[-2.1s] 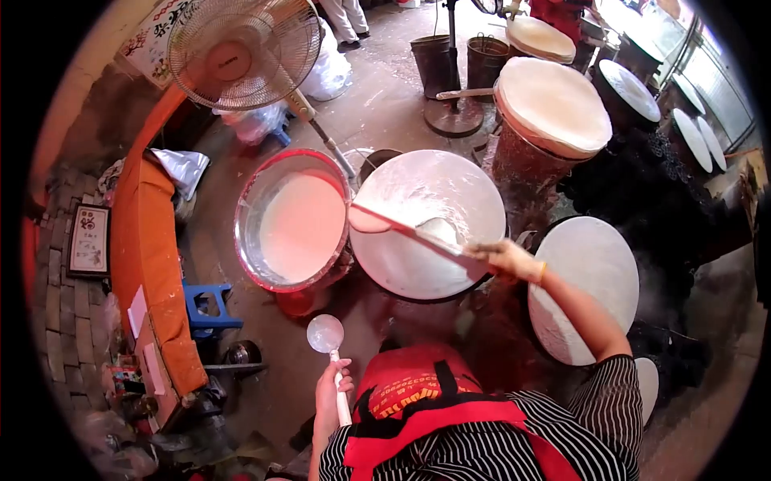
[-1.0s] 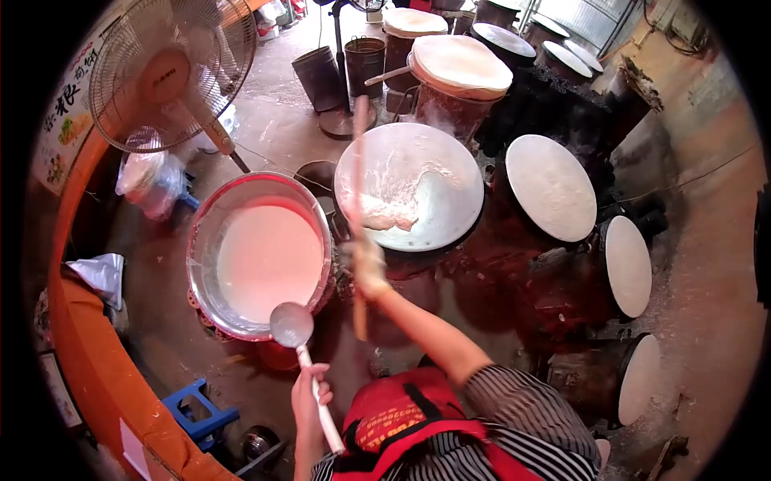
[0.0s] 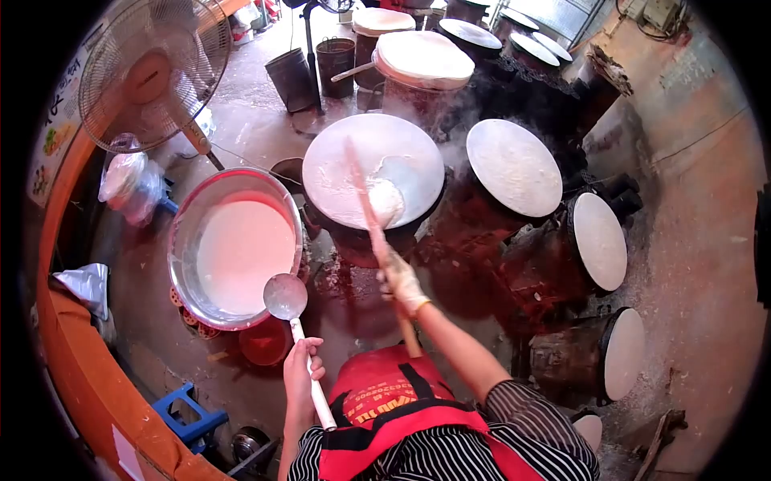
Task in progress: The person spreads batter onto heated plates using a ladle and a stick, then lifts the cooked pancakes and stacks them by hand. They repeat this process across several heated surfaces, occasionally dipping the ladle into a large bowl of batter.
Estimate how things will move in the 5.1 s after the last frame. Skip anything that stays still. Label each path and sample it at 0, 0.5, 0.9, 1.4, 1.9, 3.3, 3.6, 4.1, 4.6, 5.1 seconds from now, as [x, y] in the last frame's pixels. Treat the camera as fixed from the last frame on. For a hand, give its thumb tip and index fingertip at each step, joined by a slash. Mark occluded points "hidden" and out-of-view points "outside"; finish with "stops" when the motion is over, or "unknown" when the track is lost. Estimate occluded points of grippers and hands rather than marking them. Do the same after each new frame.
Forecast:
metal ladle with white handle: [296, 327] [350, 291] [382, 270] [371, 248] [371, 251] [295, 283] [373, 266] [576, 357] [605, 418] [604, 442]
long wooden spreading stick: [378, 238] [429, 216] [442, 187] [458, 173] [412, 202] [428, 226] [470, 255] [595, 403] outside outside
left hand: [301, 339]/[318, 342] [355, 305]/[371, 307] [389, 282]/[403, 283] [379, 268]/[390, 274] [380, 272]/[385, 276] [303, 298]/[302, 301] [371, 285]/[368, 289] [571, 351]/[570, 362] [606, 410]/[601, 415] [607, 433]/[602, 438]
right hand: [386, 256]/[382, 247] [446, 234]/[438, 229] [467, 202]/[454, 205] [458, 195]/[454, 189] [421, 224]/[421, 213] [433, 262]/[437, 256] [451, 314]/[474, 297] [564, 430]/[564, 431] outside outside

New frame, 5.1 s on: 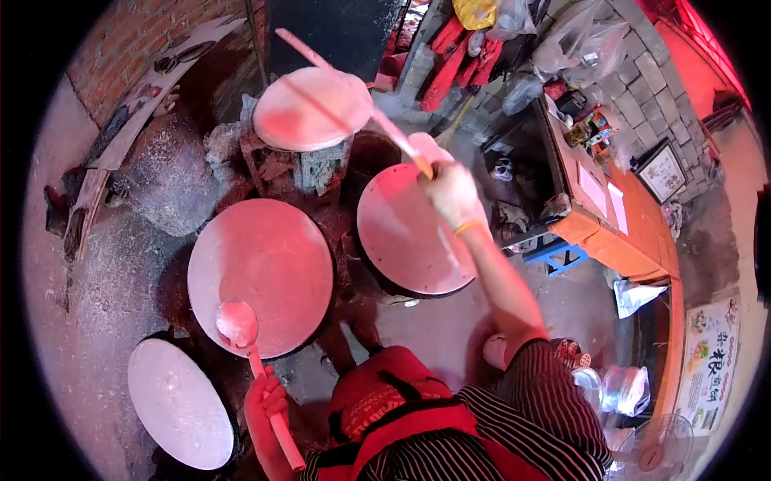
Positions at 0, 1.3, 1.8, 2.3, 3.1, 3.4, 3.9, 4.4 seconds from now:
metal ladle with white handle: [253, 354] [480, 424] [579, 420] [554, 435] [666, 426] [624, 414] [634, 411] [612, 412]
long wooden spreading stick: [376, 114] [352, 168] [543, 464] [559, 442] [627, 449] [604, 442] [589, 426] [570, 412]
thin round pancake with golden centre: [443, 192] [319, 108] stops
left hand: [258, 376]/[267, 369] [515, 425]/[496, 422] [579, 417]/[581, 422] [552, 435]/[553, 436] [663, 422]/[658, 420] [625, 412]/[624, 410] [635, 407]/[632, 406] [614, 409]/[611, 408]
right hand: [423, 178]/[427, 176] [352, 207]/[351, 210] [541, 445]/[536, 448] [549, 441]/[553, 446] [599, 445]/[611, 451] [586, 419]/[593, 434] [586, 398]/[584, 413] [571, 387]/[568, 403]

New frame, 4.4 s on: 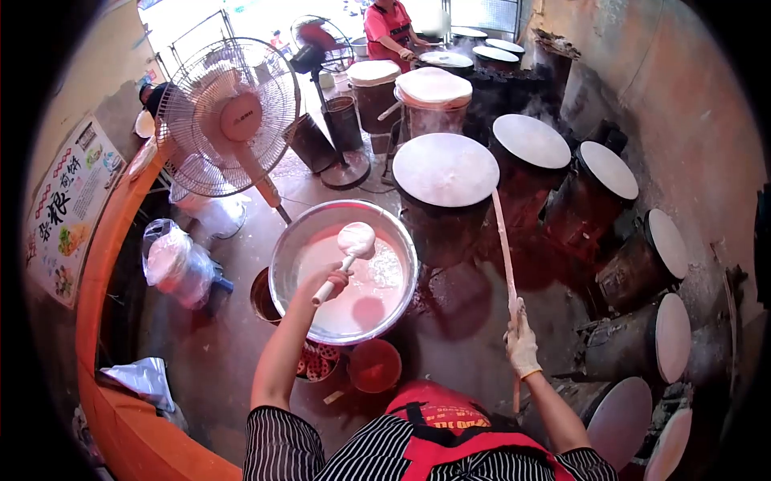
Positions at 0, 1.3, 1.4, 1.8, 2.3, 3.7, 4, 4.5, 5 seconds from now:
metal ladle with white handle: [347, 259] [677, 438] [674, 453] [651, 459] [658, 442] [622, 365] [605, 368] [591, 381] [583, 389]
long wooden spreading stick: [511, 289] [665, 452] [670, 454] outside [612, 473] [606, 463] [620, 441] [622, 437] [626, 446]
left hand: [339, 262]/[350, 268] [673, 428]/[677, 425] [670, 444]/[674, 446] [636, 459]/[637, 454] [656, 423]/[655, 425] [608, 379]/[605, 377] [590, 383]/[587, 382] [578, 395]/[577, 395] [568, 406]/[565, 410]
right hand: [513, 324]/[523, 302] outside outside outside [589, 467]/[590, 475] [597, 464]/[601, 461] [603, 450]/[607, 447] [607, 453]/[614, 447] [605, 478]/[612, 468]

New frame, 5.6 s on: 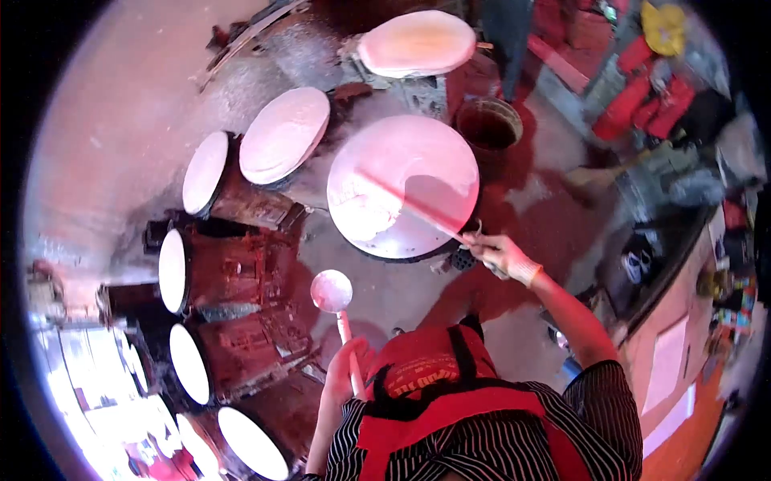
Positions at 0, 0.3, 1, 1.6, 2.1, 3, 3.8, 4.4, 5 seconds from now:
metal ladle with white handle: [341, 317] [316, 323] [284, 356] [324, 342] [350, 323] [358, 306] [313, 294] [234, 295] [193, 239]
long wooden spreading stick: [431, 219] [458, 251] [390, 267] [391, 269] [413, 230] [438, 227] [395, 270] [303, 237] [251, 185]
left hand: [352, 343]/[360, 341] [321, 349]/[330, 345] [297, 377]/[301, 372] [337, 364]/[345, 359] [367, 352]/[375, 348] [360, 327]/[366, 325] [312, 308]/[318, 308] [241, 316]/[242, 319] [191, 252]/[196, 250]
right hand: [480, 253]/[468, 243] [462, 315]/[458, 308] [388, 278]/[389, 265] [407, 293]/[402, 296] [431, 261]/[429, 239] [451, 257]/[449, 242] [416, 308]/[418, 291] [314, 281]/[320, 264] [274, 172]/[268, 160]

